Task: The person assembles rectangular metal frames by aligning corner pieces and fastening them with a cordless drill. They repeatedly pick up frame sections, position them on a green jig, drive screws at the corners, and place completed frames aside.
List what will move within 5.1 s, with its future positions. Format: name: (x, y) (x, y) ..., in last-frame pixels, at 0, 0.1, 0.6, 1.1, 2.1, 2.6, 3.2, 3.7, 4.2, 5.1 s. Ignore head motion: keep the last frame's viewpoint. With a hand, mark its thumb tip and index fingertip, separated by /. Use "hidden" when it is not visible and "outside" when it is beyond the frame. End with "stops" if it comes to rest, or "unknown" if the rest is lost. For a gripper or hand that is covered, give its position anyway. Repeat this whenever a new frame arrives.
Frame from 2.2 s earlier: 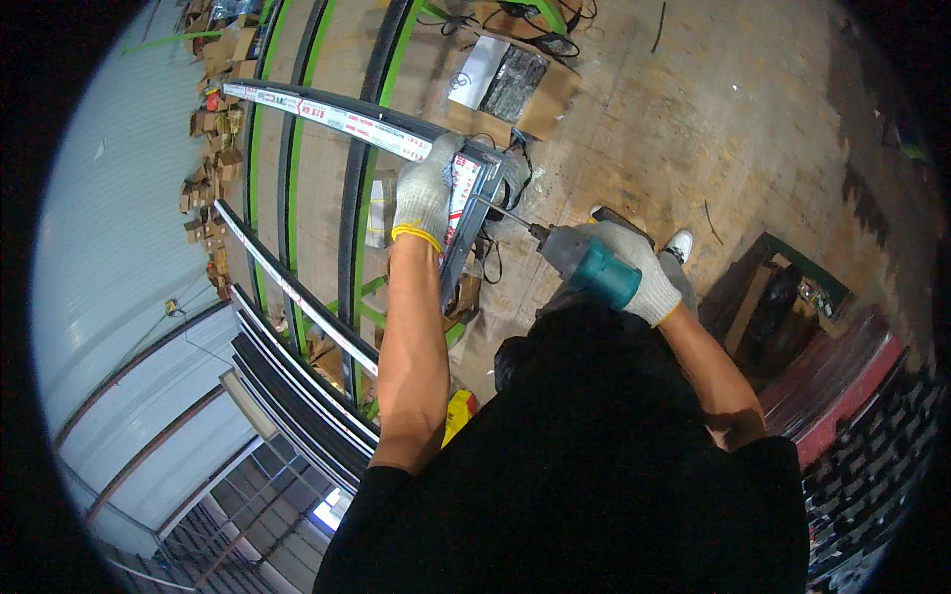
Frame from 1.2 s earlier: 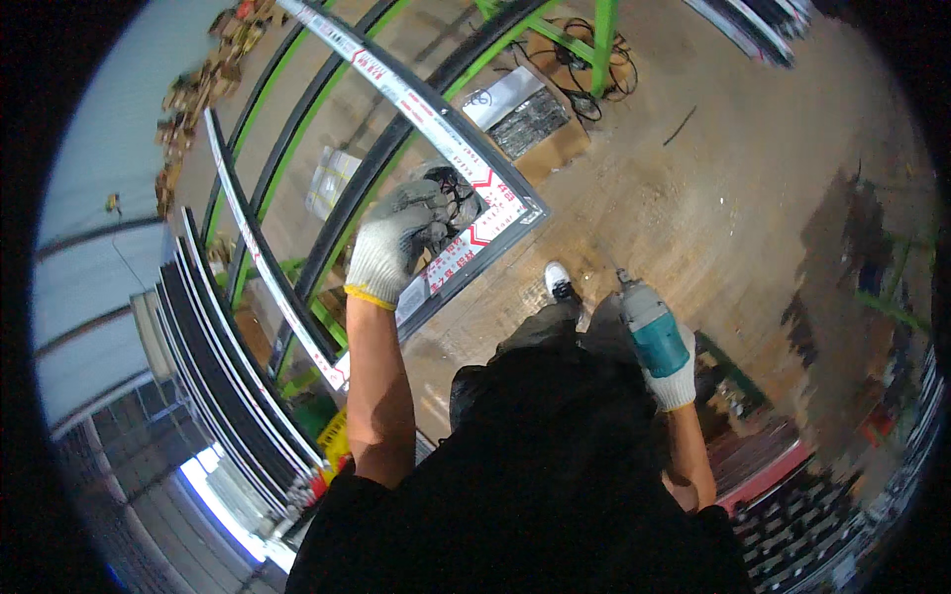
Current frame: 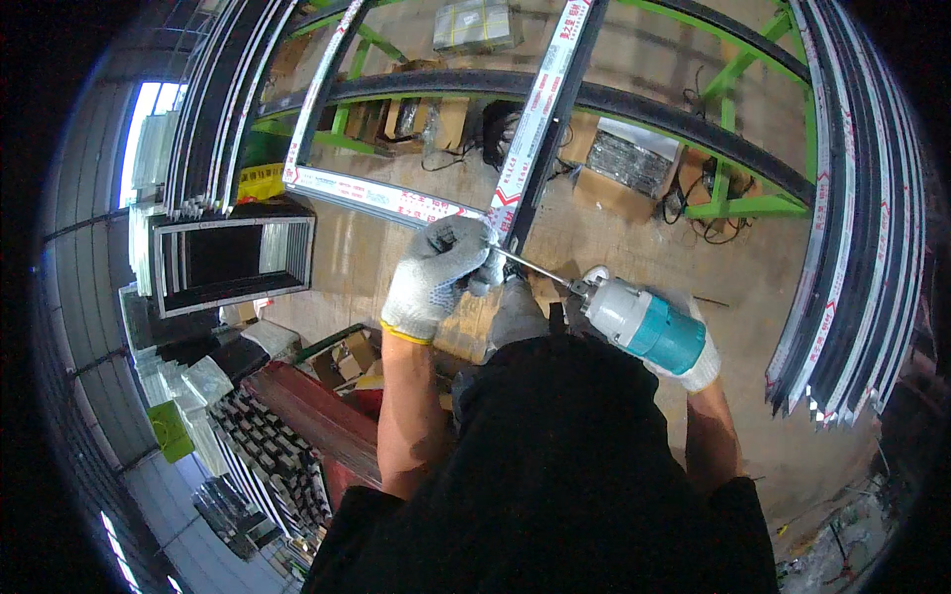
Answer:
teal cordless drill: (642, 322) (646, 323) (641, 281) (631, 275) (648, 257) (657, 261) (688, 301) (527, 378) (460, 327) (460, 314)
three-sided aluminium frame: (389, 199) (389, 199) (394, 204) (393, 202) (384, 201) (390, 203) (391, 200) (421, 212) stops
left hand: (481, 242)/(488, 238) (486, 257)/(490, 255) (471, 233)/(504, 250) (479, 228)/(504, 246) (500, 227)/(526, 247) (504, 218)/(510, 227) (460, 240)/(459, 244) (510, 220)/(516, 207) (542, 199)/(544, 191) (542, 196)/(540, 191)
right hand: (620, 339)/(617, 298) (627, 347)/(618, 304) (613, 306)/(614, 277) (604, 302)/(604, 272) (617, 281)/(619, 260) (626, 285)/(622, 260) (659, 309)/(667, 293) (496, 350)/(513, 349) (441, 309)/(456, 307) (466, 313)/(486, 305)

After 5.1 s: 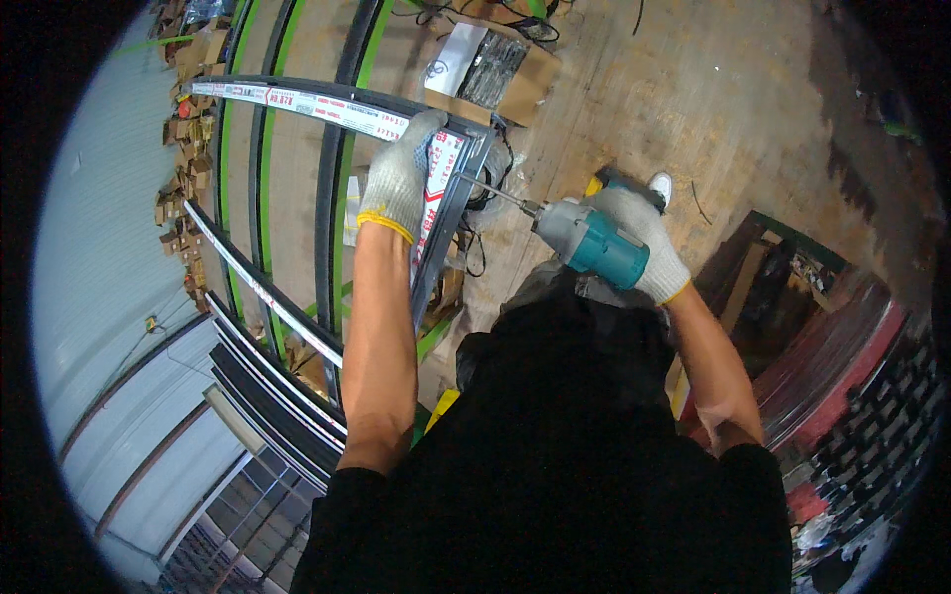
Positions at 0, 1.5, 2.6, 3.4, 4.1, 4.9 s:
teal cordless drill: (591, 242) (536, 102) (672, 152) (717, 288) (662, 400) (648, 354)
three-sided aluminium frame: (428, 252) (450, 247) (404, 307) (482, 213) stops
left hand: (437, 114)/(440, 120) (454, 125)/(461, 143) (389, 372)/(410, 373) (497, 389)/(509, 369) (475, 380)/(501, 387) (493, 364)/(510, 350)
right hand: (590, 234)/(586, 207) (554, 136)/(574, 119) (666, 186)/(673, 180) (698, 320)/(703, 296) (643, 418)/(635, 408) (625, 379)/(622, 362)

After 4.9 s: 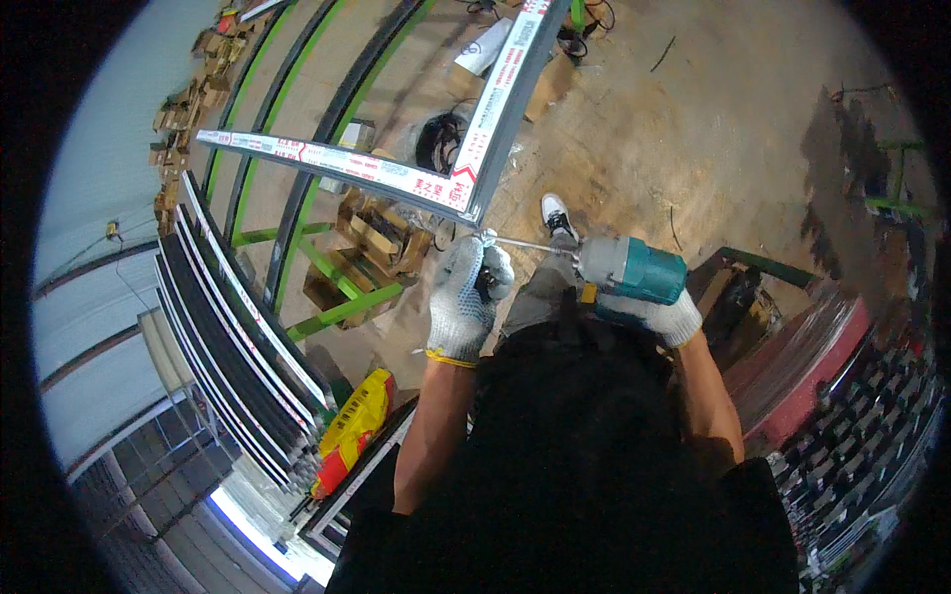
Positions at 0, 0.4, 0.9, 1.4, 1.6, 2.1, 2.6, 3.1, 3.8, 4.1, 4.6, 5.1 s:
teal cordless drill: (630, 269) (606, 239) (603, 233) (606, 229) (604, 234) (655, 232) (676, 285) (557, 356) (457, 356) (461, 350) (434, 292) (435, 281)
left hand: (464, 242)/(484, 238) (434, 191)/(469, 201) (444, 193)/(474, 205) (447, 193)/(475, 206) (447, 192)/(473, 203) (466, 183)/(488, 196) (435, 201)/(454, 195) (423, 204)/(435, 204) (430, 185)/(439, 196) (441, 186)/(442, 188) (518, 138)/(514, 134) (516, 145)/(522, 124)
right hand: (602, 298)/(602, 272) (579, 268)/(584, 241) (576, 260)/(579, 238) (581, 256)/(581, 231) (579, 257)/(579, 235) (630, 253)/(633, 231) (639, 283)/(652, 268) (526, 328)/(545, 320) (435, 338)/(447, 328) (440, 327)/(458, 319) (438, 285)/(447, 270) (430, 271)/(442, 265)

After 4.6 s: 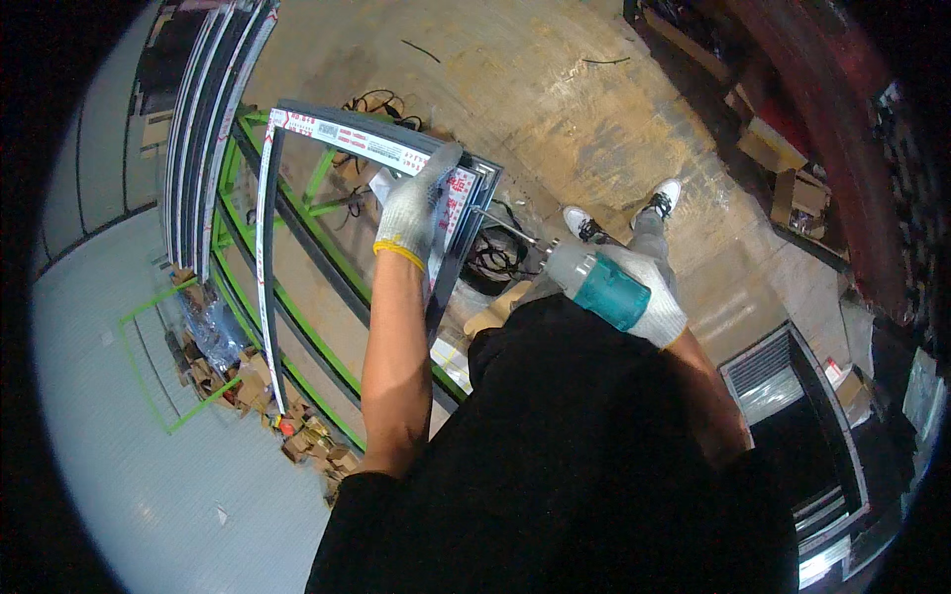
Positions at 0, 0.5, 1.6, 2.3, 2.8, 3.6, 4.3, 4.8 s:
teal cordless drill: (597, 284) (587, 283) (570, 273) (600, 119) (458, 35) (429, 32) (471, 55) outside
three-sided aluminium frame: (374, 140) (374, 142) (376, 139) (373, 140) (380, 145) (385, 150) (391, 154) (391, 170)
left hand: (447, 149)/(448, 156) (455, 152)/(439, 148) (452, 149)/(459, 156) (414, 248)/(414, 243) (479, 200)/(492, 192) (465, 206)/(487, 202) (471, 232)/(498, 228) (543, 244)/(528, 250)
right hand: (590, 276)/(578, 262) (574, 282)/(572, 267) (588, 276)/(586, 250) (658, 179)/(653, 157) (605, 112)/(576, 98) (562, 94)/(533, 94) (577, 89)/(548, 91) (625, 42)/(618, 32)

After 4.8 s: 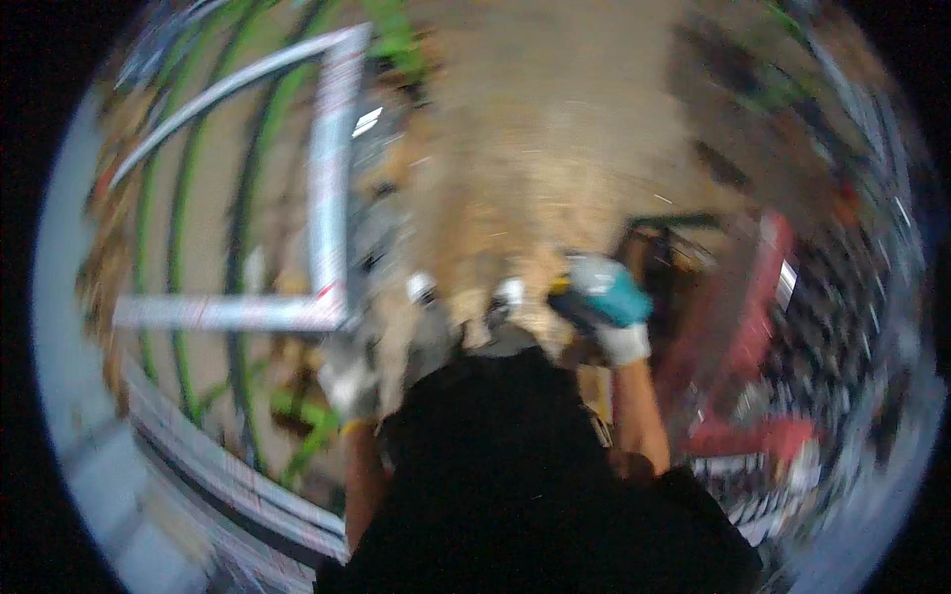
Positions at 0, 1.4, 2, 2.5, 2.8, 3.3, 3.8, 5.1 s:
teal cordless drill: (602, 293) (804, 372) (807, 347) (809, 326) stops
three-sided aluminium frame: (333, 178) (314, 161) (406, 254) (349, 312) (198, 356) (123, 238) (98, 147) (115, 173)
left hand: (364, 337)/(353, 328) (278, 275)/(295, 277) (318, 367)/(326, 381) (254, 379)/(237, 385) (91, 322)/(76, 309) (195, 117)/(196, 118) (411, 103)/(404, 95) (572, 330)/(577, 303)
right hand: (569, 296)/(576, 285) (791, 347)/(805, 350) (464, 117)/(473, 87) (389, 146)/(416, 111) (399, 89)/(406, 69) (655, 244)/(637, 239) (421, 265)/(412, 262) (774, 461)/(764, 468)

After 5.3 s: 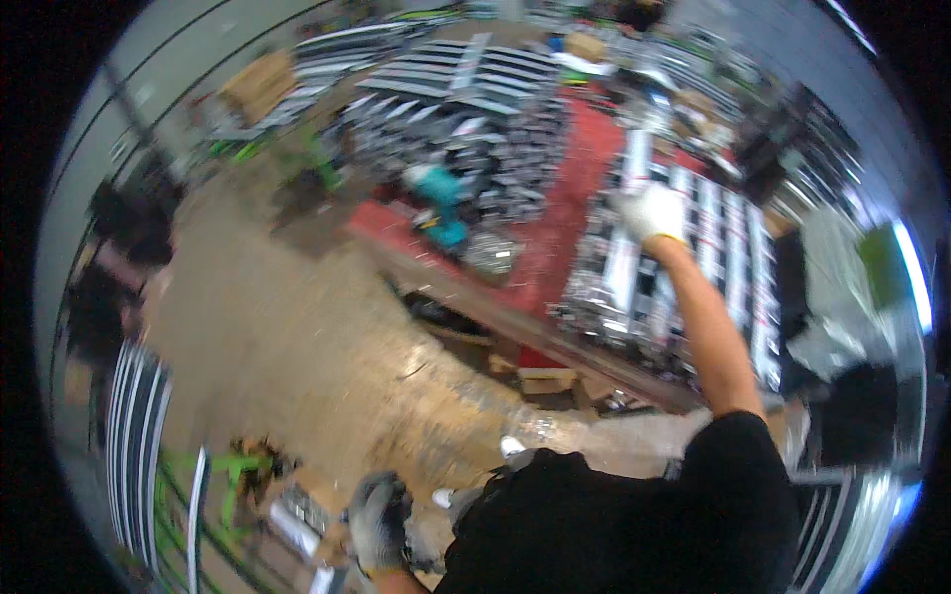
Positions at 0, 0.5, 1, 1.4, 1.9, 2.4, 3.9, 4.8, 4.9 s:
three-sided aluminium frame: (196, 512) (196, 512) (196, 512) hidden outside outside (194, 588) outside outside
short aluminium profile with corner brackets: (629, 223) (422, 268) (288, 461) (293, 475) (280, 482) (276, 490) (280, 496) (275, 482) (280, 484)
left hand: (388, 482)/(394, 475) (397, 417)/(400, 411) (346, 496)/(353, 494) (330, 567)/(317, 567) (350, 582)/(328, 574) (345, 581)/(326, 575) (352, 584)/(364, 576) (340, 579)/(338, 552) (340, 580)/(337, 554)
right hand: (610, 194)/(634, 209) (400, 268)/(421, 237) (287, 477)/(277, 443) (288, 487)/(278, 456) (274, 496)/(270, 467) (271, 504)/(267, 480) (317, 531)/(324, 518) (331, 524)/(339, 519) (331, 526)/(341, 520)

